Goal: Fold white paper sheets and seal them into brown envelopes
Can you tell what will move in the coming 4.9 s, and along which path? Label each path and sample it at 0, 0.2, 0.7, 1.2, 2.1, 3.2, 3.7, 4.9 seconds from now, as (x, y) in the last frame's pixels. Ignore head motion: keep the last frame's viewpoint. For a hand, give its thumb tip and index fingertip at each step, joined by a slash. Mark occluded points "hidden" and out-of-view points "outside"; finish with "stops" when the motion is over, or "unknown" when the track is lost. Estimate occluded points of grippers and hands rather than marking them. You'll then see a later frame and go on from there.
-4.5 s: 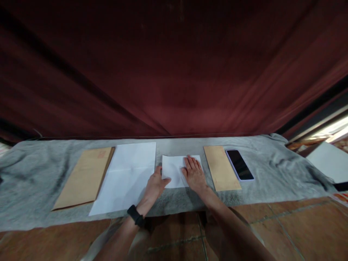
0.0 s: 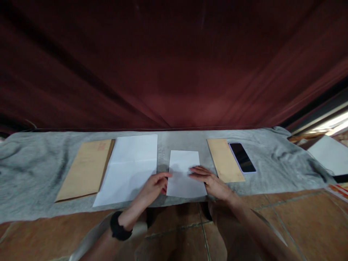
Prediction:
folded white paper sheet: (185, 173) (184, 173) (185, 166) (185, 164) (185, 166) (185, 163) stops
left hand: (166, 182)/(172, 175) (166, 186)/(178, 175) (173, 178)/(176, 178) (174, 170)/(171, 175) (173, 169)/(171, 175) (173, 161)/(169, 161) (174, 161)/(169, 160) (182, 169)/(178, 157)
right hand: (199, 182)/(188, 177) (201, 183)/(189, 179) (200, 176)/(195, 176) (200, 169)/(198, 172) (198, 168)/(199, 173) (197, 159)/(201, 159) (185, 167)/(186, 156) (196, 157)/(195, 152)

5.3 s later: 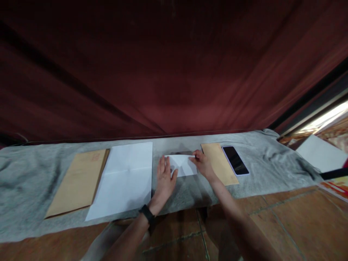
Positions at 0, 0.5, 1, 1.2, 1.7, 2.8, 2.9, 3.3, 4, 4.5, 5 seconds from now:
folded white paper sheet: (182, 165) (182, 168) (183, 169) (182, 170) (185, 172) (181, 164) (182, 161) (183, 162) (182, 160) (179, 163) (184, 174)
left hand: (174, 170)/(167, 157) (171, 178)/(180, 169) (175, 181)/(182, 173) (177, 173)/(180, 163) (179, 172)/(178, 161) (179, 171)/(178, 165) (179, 170)/(178, 165) (178, 171)/(177, 169) (180, 172)/(181, 166) (176, 174)/(178, 172) (178, 185)/(174, 179)
right hand: (191, 158)/(191, 158) (195, 178)/(187, 175) (181, 172)/(179, 162) (183, 172)/(182, 162) (193, 164)/(190, 162) (189, 161)/(191, 162) (190, 160)/(191, 160) (192, 158)/(192, 158) (192, 158)/(192, 156) (193, 159)/(193, 158) (196, 170)/(195, 171)

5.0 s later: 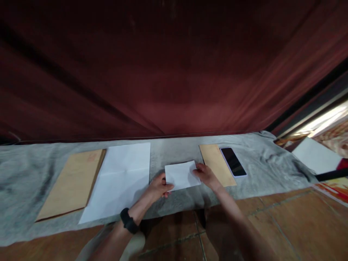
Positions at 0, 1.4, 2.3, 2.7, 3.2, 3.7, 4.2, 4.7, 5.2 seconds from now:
folded white paper sheet: (182, 175) (179, 181) (179, 183) (179, 184) (181, 189) stops
brown envelope: (72, 183) (72, 183) (68, 181) outside (152, 162) (160, 160) (162, 166) (164, 172) (165, 171)
left hand: (176, 186)/(172, 181) (181, 190)/(173, 175) (70, 189)/(47, 188) outside (160, 172)/(155, 171) (164, 172)/(160, 170) (170, 184)/(169, 182) (162, 185)/(160, 160) (161, 179)/(159, 159)
right hand: (194, 172)/(193, 172) (185, 187)/(179, 175) (182, 187)/(181, 174) (182, 186)/(181, 173) (179, 170)/(175, 165) (179, 170)/(176, 170) unknown

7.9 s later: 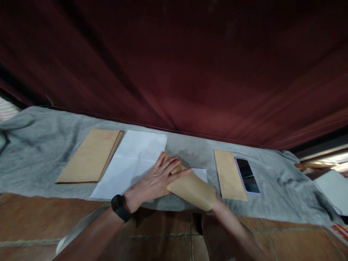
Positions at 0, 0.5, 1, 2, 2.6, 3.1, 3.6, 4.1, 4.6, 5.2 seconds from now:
folded white paper sheet: (200, 175) (200, 175) (200, 175) (200, 175) (195, 183) (192, 185) (191, 186) (188, 187) (190, 189) (199, 189)
brown envelope: (186, 186) (188, 183) (182, 177) (164, 162) (157, 164) (148, 159) (142, 162) stops
left hand: (173, 188)/(190, 171) (173, 188)/(191, 174) (169, 182)/(186, 165) (156, 174)/(157, 146) (149, 178)/(157, 152) (144, 174)/(150, 149) (172, 193)/(178, 169) (187, 214)/(188, 185) unknown

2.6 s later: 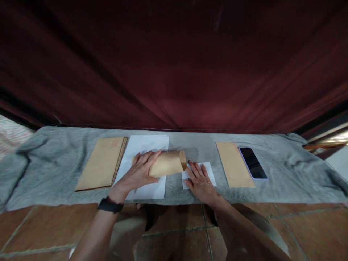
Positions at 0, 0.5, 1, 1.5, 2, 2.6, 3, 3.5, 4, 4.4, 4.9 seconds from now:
folded white paper sheet: (198, 175) (196, 178) (194, 179) (192, 179) (195, 181) (202, 180) (204, 180) (205, 178) (205, 180) (200, 181) (199, 179)
brown envelope: (162, 163) (152, 159) (148, 163) stops
left hand: (156, 177)/(160, 152) (151, 174)/(153, 150) (179, 188)/(182, 165) (197, 206)/(194, 179) unknown
right hand: (187, 181)/(185, 168) (187, 181)/(185, 167) (189, 180)/(186, 168) (195, 180)/(190, 168) (202, 180)/(200, 167) (204, 180)/(204, 167) (204, 180)/(204, 168) (204, 180)/(204, 168) (191, 173)/(188, 164) (202, 178)/(203, 166) (203, 179)/(205, 166)

